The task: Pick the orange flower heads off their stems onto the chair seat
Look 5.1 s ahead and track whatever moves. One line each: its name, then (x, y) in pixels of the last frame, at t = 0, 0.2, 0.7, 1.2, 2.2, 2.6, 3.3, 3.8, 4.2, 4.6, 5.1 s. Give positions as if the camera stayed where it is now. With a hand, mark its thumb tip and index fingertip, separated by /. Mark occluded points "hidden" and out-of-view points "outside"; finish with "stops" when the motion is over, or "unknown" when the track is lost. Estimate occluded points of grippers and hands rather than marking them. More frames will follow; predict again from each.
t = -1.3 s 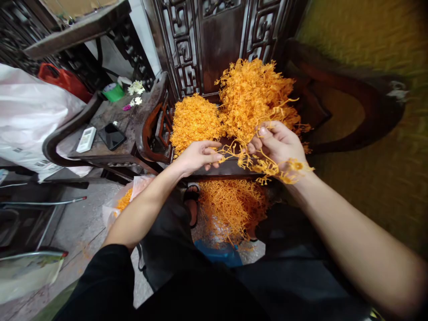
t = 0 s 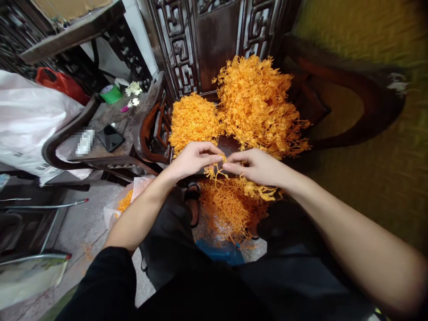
orange flower sprig: (246, 182) (248, 184) (252, 180) (270, 169) (261, 161) (241, 153) (225, 161) (238, 168) (268, 153) (244, 172) (232, 170)
left hand: (225, 160)/(223, 159) (209, 147)/(206, 148) (221, 166)/(218, 165) (188, 139)/(191, 136) (253, 163)/(246, 148) (232, 152)/(229, 149) (221, 160)/(219, 161) (235, 157)/(229, 157) (200, 125)/(194, 134) (204, 134)/(201, 137) (237, 156)/(230, 162)
right hand: (222, 165)/(232, 173) (224, 172)/(236, 180) (228, 167)/(239, 175) (252, 131)/(246, 146) (260, 122)/(256, 125) unknown

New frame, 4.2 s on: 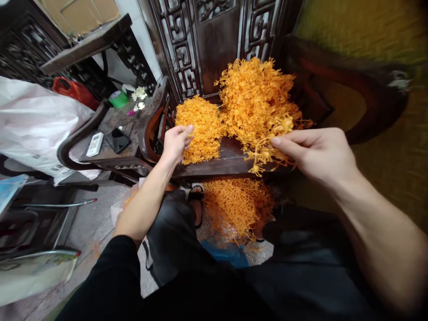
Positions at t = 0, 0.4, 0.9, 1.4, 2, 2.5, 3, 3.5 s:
orange flower sprig: (266, 153) (243, 172) (232, 170) (233, 164) (241, 147) (240, 145) (252, 173) (262, 196)
left hand: (201, 128)/(196, 136) (205, 136)/(202, 139) (236, 157)/(231, 162) (201, 137)/(195, 128) (229, 144)/(233, 140) (217, 123)/(219, 141) (191, 135)/(191, 131) (212, 155)/(196, 135)
right hand: (261, 146)/(265, 160) (239, 161)/(249, 172) (232, 167)/(247, 177) (233, 149)/(251, 163) (239, 143)/(245, 156) (249, 143)/(251, 153) unknown

